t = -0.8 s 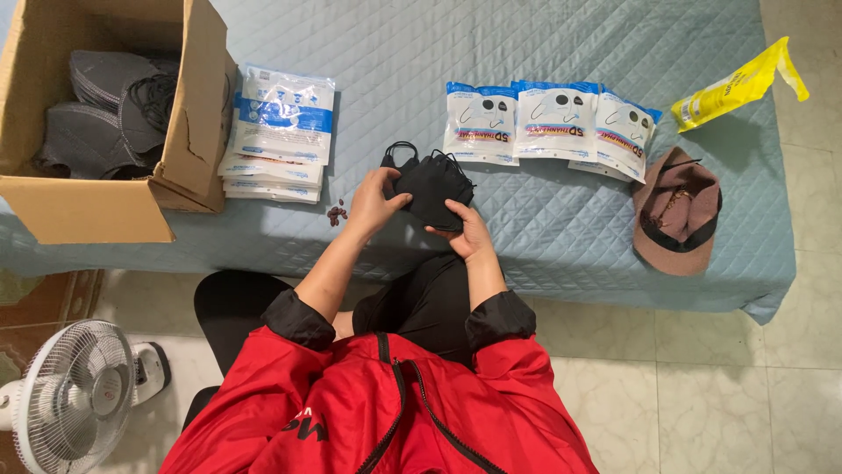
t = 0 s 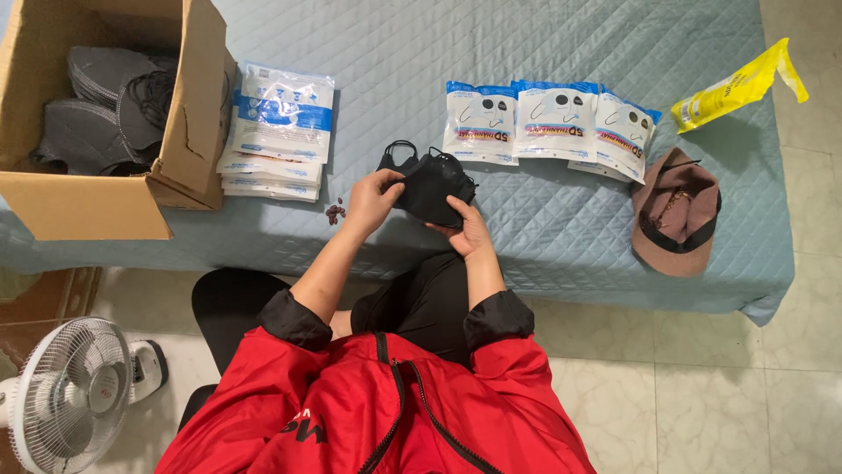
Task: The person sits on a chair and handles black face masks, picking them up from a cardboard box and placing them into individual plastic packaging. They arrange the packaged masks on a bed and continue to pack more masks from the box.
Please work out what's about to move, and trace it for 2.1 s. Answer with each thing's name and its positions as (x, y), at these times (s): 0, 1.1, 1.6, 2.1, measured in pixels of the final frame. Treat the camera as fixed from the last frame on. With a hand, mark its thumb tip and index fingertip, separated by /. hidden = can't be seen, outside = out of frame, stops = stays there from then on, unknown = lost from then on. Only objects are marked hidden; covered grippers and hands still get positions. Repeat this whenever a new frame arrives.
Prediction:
bunch of black face masks: (435, 190) (476, 170) (454, 177) (436, 184)
left hand: (400, 185)/(401, 178) (377, 181)/(378, 172) (373, 180)/(368, 172) (393, 172)/(394, 168)
right hand: (446, 197)/(446, 193) (480, 188)/(482, 188) (460, 194)/(468, 190) (445, 200)/(453, 190)

